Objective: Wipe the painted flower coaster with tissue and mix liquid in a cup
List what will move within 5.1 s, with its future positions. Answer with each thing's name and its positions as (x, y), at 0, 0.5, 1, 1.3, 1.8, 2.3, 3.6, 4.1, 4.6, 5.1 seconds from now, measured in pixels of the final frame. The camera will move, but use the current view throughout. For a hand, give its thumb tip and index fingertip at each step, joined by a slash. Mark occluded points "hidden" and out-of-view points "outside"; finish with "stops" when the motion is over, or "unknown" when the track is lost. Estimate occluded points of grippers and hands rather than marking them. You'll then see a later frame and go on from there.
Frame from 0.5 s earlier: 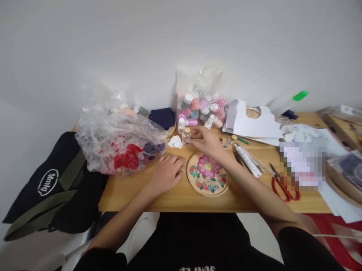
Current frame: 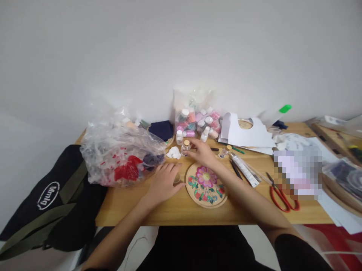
larger clear bottle with blue label: (186, 148) (180, 161) (180, 160) (182, 160) (185, 159) (185, 159) (203, 172) stops
gold bottle cap: (187, 142) (180, 154) (175, 151) (171, 157) (174, 161) (174, 165) hidden (174, 164) stops
left hand: (183, 181)/(182, 167) (179, 156)/(186, 151) (176, 151)/(174, 151) (171, 158)/(171, 156) (174, 163)/(175, 160) (173, 166)/(176, 162) (204, 182)/(204, 172) (204, 180)/(202, 173) (203, 182)/(201, 173) (203, 183)/(201, 174)
right hand: (184, 152)/(181, 143) (179, 164)/(175, 157) (179, 164)/(176, 158) (182, 164)/(178, 156) (183, 163)/(180, 155) (182, 161)/(179, 154) (205, 149)/(203, 148) (211, 148)/(203, 149) (210, 150)/(203, 151) (213, 149)/(204, 152)

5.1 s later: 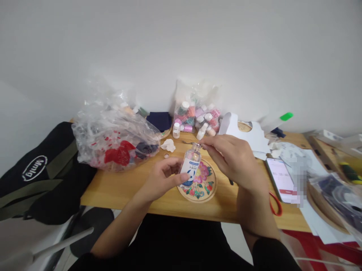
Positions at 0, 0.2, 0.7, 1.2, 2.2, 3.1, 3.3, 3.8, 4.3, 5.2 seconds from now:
larger clear bottle with blue label: (191, 165) (190, 165) (188, 167) (181, 168) (184, 167) (186, 170) (185, 177) (182, 177) (135, 160) (152, 144)
smaller clear bottle with blue label: (218, 152) (218, 152) (218, 152) (218, 152) (218, 152) (218, 152) (218, 152) (218, 152) (218, 151) (173, 143)
left hand: (191, 176)/(191, 168) (191, 177)/(189, 169) (190, 182)/(186, 168) (179, 178)/(181, 170) (186, 175)/(187, 167) (188, 182)/(187, 170) (186, 187)/(189, 183) (178, 187)/(185, 184) (138, 167)/(139, 160) (175, 156)/(164, 149)
right hand: (206, 143)/(197, 145) (203, 146)/(197, 147) (204, 152)/(197, 156) (196, 154)/(194, 155) (204, 144)/(198, 155) (206, 157)/(198, 159) (208, 159)/(199, 161) (223, 144)/(216, 145) (218, 150)/(219, 150) (173, 133)/(176, 135)

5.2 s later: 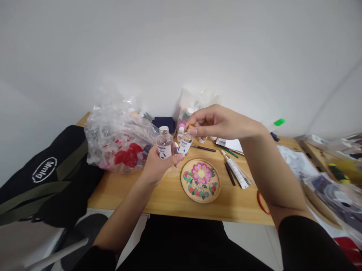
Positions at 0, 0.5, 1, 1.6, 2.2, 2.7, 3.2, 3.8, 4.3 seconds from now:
larger clear bottle with blue label: (165, 145) (162, 153) (139, 156) (143, 157) (154, 157) (147, 159) (156, 165) (172, 184) (170, 170)
smaller clear bottle with blue label: (185, 144) (184, 153) (159, 152) (162, 154) (175, 153) (202, 147) (202, 153) hidden hidden
gold bottle cap: (191, 129) (208, 127) (191, 151) (191, 151) (191, 152) (192, 152) (192, 152) hidden hidden
left hand: (186, 156)/(175, 149) (182, 167)/(172, 156) (161, 164)/(151, 159) (164, 164)/(154, 160) (171, 164)/(160, 159) (165, 164)/(154, 161) (172, 173)/(162, 167) (188, 193)/(179, 184) (185, 175)/(174, 172)
right hand: (188, 134)/(189, 136) (209, 135)/(206, 125) (186, 154)/(187, 151) (188, 153)/(188, 150) (176, 146)/(177, 146) (202, 145)/(200, 145) (195, 147)/(191, 145) (184, 180)/(175, 179) (180, 158)/(178, 161)

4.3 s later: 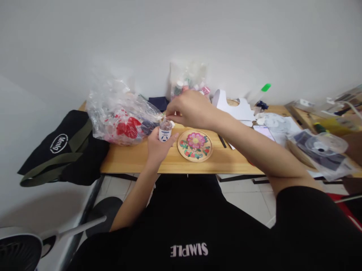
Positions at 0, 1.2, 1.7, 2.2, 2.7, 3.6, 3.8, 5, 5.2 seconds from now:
larger clear bottle with blue label: (165, 131) (170, 133) (169, 133) (170, 130) (175, 127) (176, 127) (176, 129) (180, 127) (179, 128)
left hand: (178, 133)/(169, 134) (179, 138)/(173, 133) (178, 137)/(172, 131) (177, 134)/(173, 128) (182, 131)/(176, 126) (182, 132)/(177, 126) (184, 133)/(177, 126) (189, 131)/(182, 127) (188, 132)/(181, 128)
right hand: (171, 116)/(170, 120) (174, 118)/(174, 123) (174, 120)/(174, 122) (176, 116)/(175, 122) (181, 110)/(182, 119) (182, 114)/(179, 114) (184, 114)/(180, 116) (187, 114)/(186, 120) (186, 114)/(185, 121)

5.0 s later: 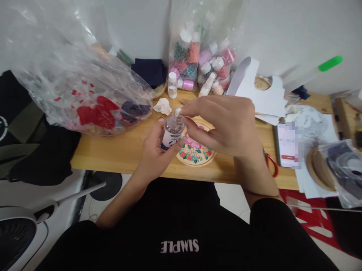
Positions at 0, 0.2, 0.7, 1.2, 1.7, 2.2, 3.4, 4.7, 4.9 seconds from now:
larger clear bottle with blue label: (173, 130) (172, 130) (166, 108) (177, 108) (172, 110) (176, 111) stops
black tweezers: (232, 143) (232, 143) (232, 143) (232, 143) (232, 143) (227, 143) (234, 148) (243, 175) (236, 176)
round wooden coaster with painted flower: (196, 144) (196, 144) (196, 144) (196, 144) (196, 144) (196, 144) (198, 146) (205, 156) (206, 157)
left hand: (187, 139)/(178, 128) (185, 139)/(176, 128) (180, 118)/(171, 109) (184, 119)/(178, 109) (179, 121)/(172, 106) (172, 159)/(171, 153) (179, 151)/(174, 141) (183, 186)/(186, 156) (186, 188)/(188, 157)
right hand: (186, 114)/(184, 120) (184, 116)/(183, 122) (207, 91)/(197, 99) (265, 72)/(256, 81) (232, 131)/(231, 131) (228, 140)/(228, 140) (240, 136)/(231, 144) (248, 179)/(246, 176) (246, 183)/(241, 180)

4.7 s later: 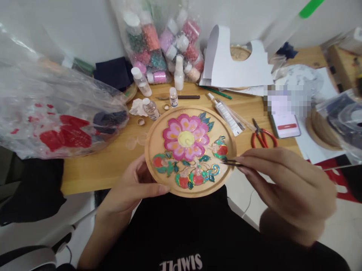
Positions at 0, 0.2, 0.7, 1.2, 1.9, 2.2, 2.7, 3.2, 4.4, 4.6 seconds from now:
black tweezers: (232, 163) (224, 165) (210, 164) (204, 164) (203, 162) (202, 161) (208, 161) stops
round wooden coaster with painted flower: (190, 151) (190, 151) (189, 152) (188, 151) (185, 150) (184, 149) (182, 148) stops
left hand: (170, 190)/(170, 156) (172, 192)/(170, 157) (174, 191)/(171, 155) (172, 191)/(170, 154) (172, 191)/(166, 155) (171, 193)/(165, 157) stops
right hand: (239, 165)/(234, 163) (238, 169)/(229, 169) (234, 170)/(224, 175) (223, 170)/(217, 170) (224, 164)/(219, 165) (221, 165)/(218, 166) (227, 163)/(224, 163) (226, 167)/(223, 167) (231, 171)/(227, 172) (233, 169)/(228, 169)

